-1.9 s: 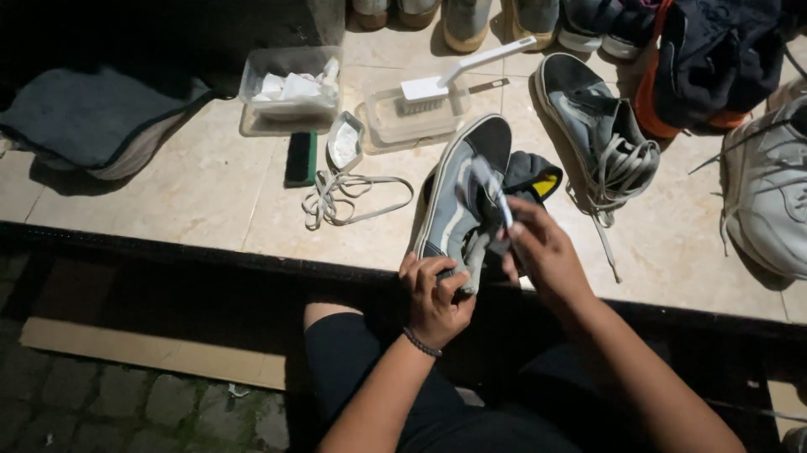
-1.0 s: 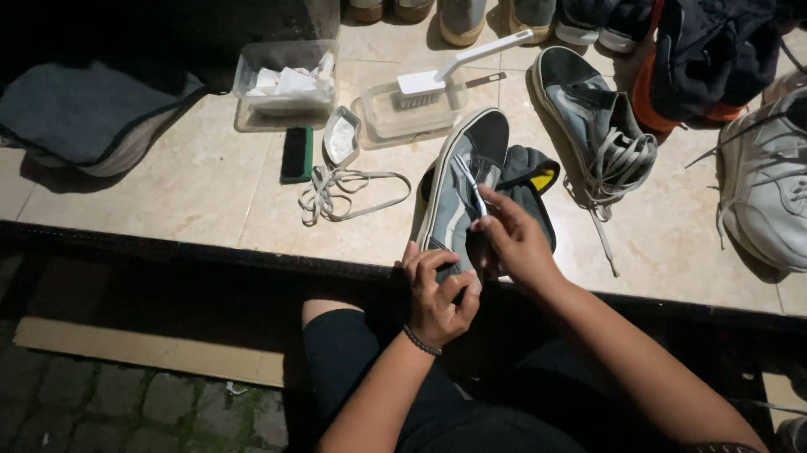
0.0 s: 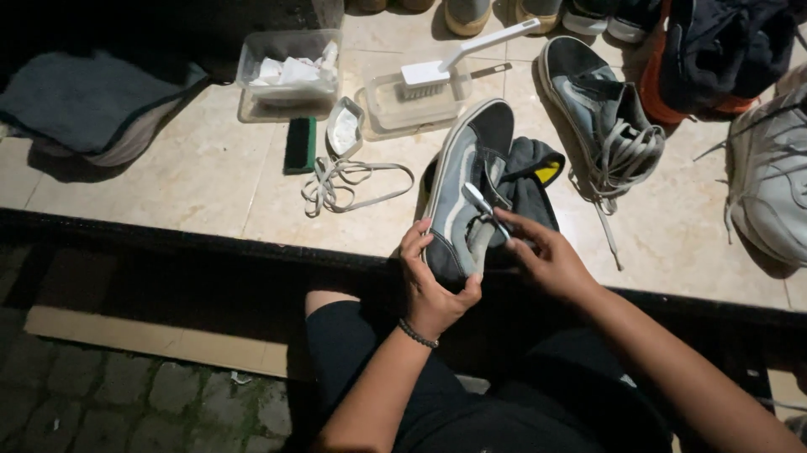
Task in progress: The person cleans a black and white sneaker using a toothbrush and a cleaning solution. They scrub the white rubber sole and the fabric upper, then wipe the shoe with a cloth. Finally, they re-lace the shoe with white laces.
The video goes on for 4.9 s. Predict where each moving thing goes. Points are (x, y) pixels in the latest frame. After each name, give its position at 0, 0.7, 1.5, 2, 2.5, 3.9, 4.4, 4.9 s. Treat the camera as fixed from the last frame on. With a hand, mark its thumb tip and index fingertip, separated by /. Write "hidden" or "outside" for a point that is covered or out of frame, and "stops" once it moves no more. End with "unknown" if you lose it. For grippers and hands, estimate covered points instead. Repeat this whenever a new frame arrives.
white and blue toothbrush: (493, 219) (487, 259) (495, 229) (495, 239) (484, 257) (504, 240) (494, 246) (495, 239)
left hand: (478, 274)/(432, 242) (473, 274)/(423, 236) (470, 271)/(422, 234) (470, 271)/(424, 235) (455, 266)/(418, 230) (459, 261)/(431, 231) stops
right hand: (506, 246)/(495, 215) (514, 275)/(491, 250) (509, 256)/(495, 223) (514, 265)/(497, 234) (508, 274)/(484, 248) (531, 266)/(509, 238) (524, 268)/(499, 241) (523, 270)/(499, 239)

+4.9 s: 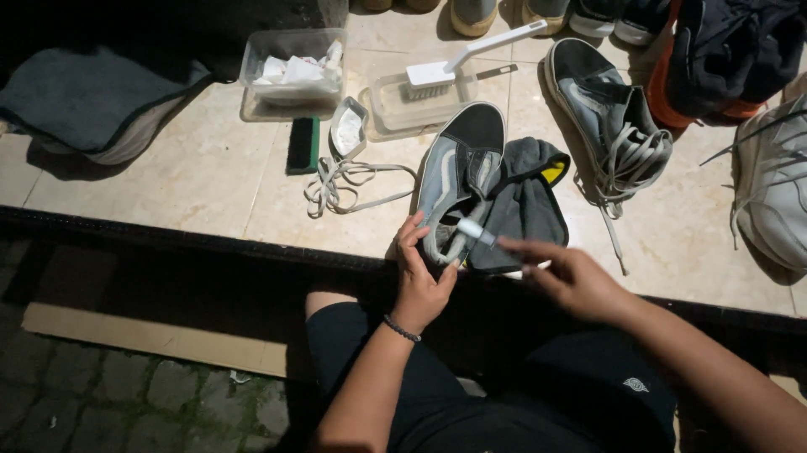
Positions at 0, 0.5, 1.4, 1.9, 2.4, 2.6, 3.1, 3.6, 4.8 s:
unlaced grey and black sneaker: (458, 186) (458, 185) (463, 189) (463, 191) (458, 187) (459, 189) (458, 186) (459, 191) (458, 135)
white and blue toothbrush: (498, 240) (502, 236) (510, 226) (508, 231) (465, 220) (468, 202) (462, 208) (494, 234) (530, 177)
left hand: (456, 263)/(430, 233) (458, 261)/(431, 233) (458, 265)/(431, 232) (443, 221)/(432, 204) (420, 217)/(410, 200) (419, 217)/(409, 202) (418, 217)/(408, 204) (449, 201)/(425, 195) (465, 207)/(455, 212)
right hand: (526, 272)/(502, 241) (530, 269)/(506, 234) (527, 255)/(512, 226) (524, 259)/(512, 226) (493, 239)/(475, 217) (493, 226)/(474, 204) (492, 229)/(475, 209) (505, 262)/(501, 246) (499, 213)/(514, 186)

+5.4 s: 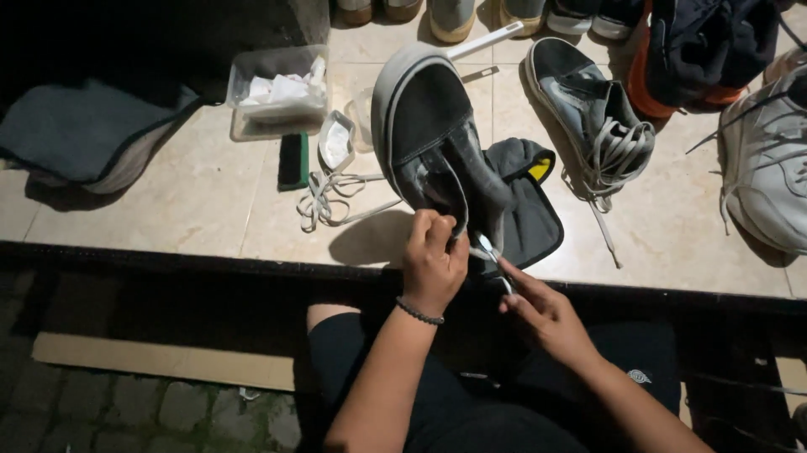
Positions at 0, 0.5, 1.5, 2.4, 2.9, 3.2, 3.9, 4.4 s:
unlaced grey and black sneaker: (439, 148) (463, 141) (529, 180) (510, 194) stops
white and blue toothbrush: (501, 268) (526, 279) (504, 323) (506, 310) (534, 277) (532, 280) (527, 289) (506, 273)
left hand: (461, 225)/(455, 227) (480, 230)/(477, 223) (490, 208)/(506, 194) (477, 213)/(490, 201) (480, 215)/(492, 208) (476, 213)/(488, 205) (491, 209)/(489, 198) (484, 199)/(485, 197)
right hand: (510, 298)/(503, 257) (530, 310)/(523, 270) (522, 340)/(506, 302) (526, 333)/(512, 299) (545, 305)/(538, 275) (541, 309)/(531, 281) (539, 312)/(521, 280) (514, 286)/(498, 258)

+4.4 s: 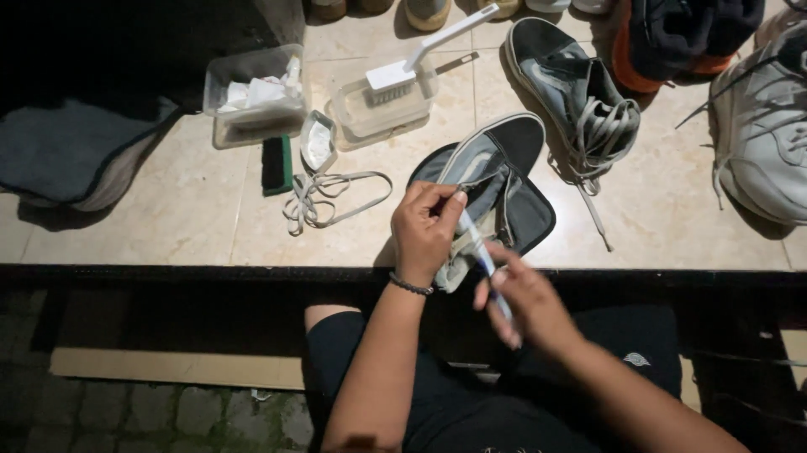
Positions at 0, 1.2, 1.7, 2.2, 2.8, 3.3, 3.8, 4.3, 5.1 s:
white and blue toothbrush: (488, 267) (499, 269) (498, 268) (497, 268) (493, 302) (485, 319) (480, 325) (505, 284) (498, 294)
left hand: (459, 194)/(461, 192) (457, 192)/(458, 193) (459, 195)/(460, 196) (465, 200)/(465, 200) (472, 205)/(472, 198) (464, 200)/(464, 195) (478, 212)/(476, 205) stops
right hand: (496, 280)/(481, 252) (504, 288)/(493, 259) (502, 287)/(493, 257) (499, 284)/(488, 255) (486, 284)/(475, 262) (478, 314)/(466, 286) (479, 321)/(463, 298) (506, 296)/(488, 269) (503, 320)/(491, 289)

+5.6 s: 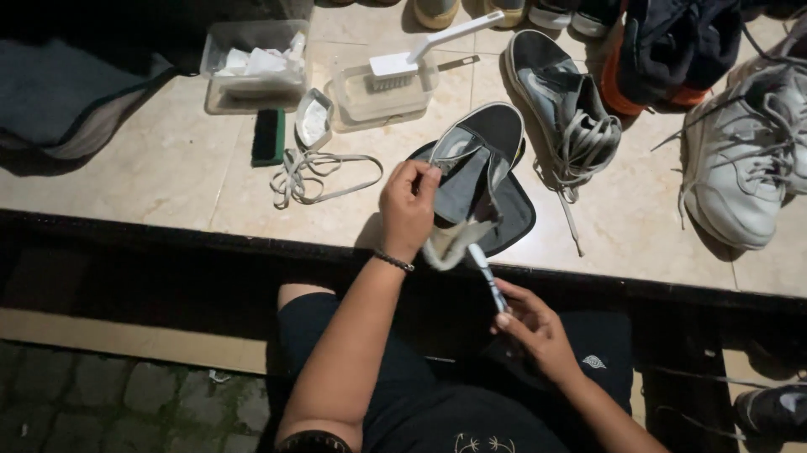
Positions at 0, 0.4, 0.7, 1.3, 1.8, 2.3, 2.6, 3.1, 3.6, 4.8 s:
unlaced grey and black sneaker: (472, 181) (469, 186) (437, 197) (403, 189) (419, 194) (429, 194) (440, 199) (443, 197) stops
white and blue toothbrush: (494, 289) (515, 276) (542, 249) (514, 143) (553, 105) (533, 86) (499, 120) (486, 119) (489, 113) (487, 121)
grey and yellow cloth: (509, 209) (509, 209) (509, 209) (484, 189) (508, 147) (495, 136) (481, 127) (486, 112) (485, 109) (491, 119)
left hand: (434, 169)/(434, 177) (426, 188)/(429, 202) (393, 204)/(402, 208) (361, 204)/(372, 214) (379, 207)/(389, 218) (388, 206)/(398, 218) (398, 207)/(406, 221) (406, 200)/(415, 211) (437, 192)/(432, 197) (420, 222)/(423, 210)
right hand: (499, 319)/(494, 282) (520, 300)/(522, 263) (537, 272)/(541, 242) (487, 179)/(513, 149) (536, 135)/(542, 104) (508, 121)/(519, 102) (487, 151)/(497, 126) (486, 141)/(499, 110) (481, 145)/(484, 121) (487, 189)/(478, 172)

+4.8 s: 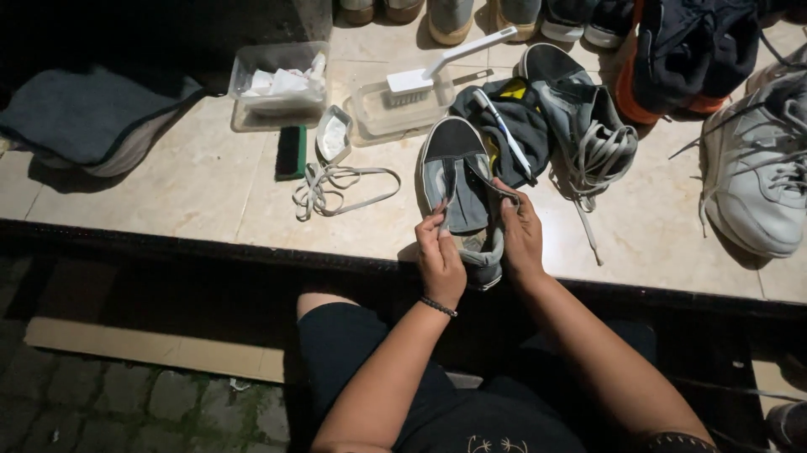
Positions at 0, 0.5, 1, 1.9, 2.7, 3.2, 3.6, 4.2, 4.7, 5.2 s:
loose white shoelace: (337, 190) (337, 190) (337, 190) (389, 197) (394, 205) (404, 209) (388, 206) (436, 168) (408, 52) (325, 58)
left hand: (441, 231)/(443, 220) (445, 230)/(444, 218) (448, 229)/(447, 216) (398, 209)/(393, 221) (389, 170)/(396, 178) (413, 161)/(420, 172) (485, 184)/(474, 198) (490, 4)/(505, 19) outside outside
right hand: (506, 199)/(497, 182) (505, 199)/(500, 186) (505, 198)/(499, 185) (504, 196)/(497, 183) (507, 197)/(501, 183) (496, 200)/(497, 183) (464, 210)/(459, 179) (486, 83)/(463, 83) (500, 107)/(499, 124) (516, 123)/(515, 135)

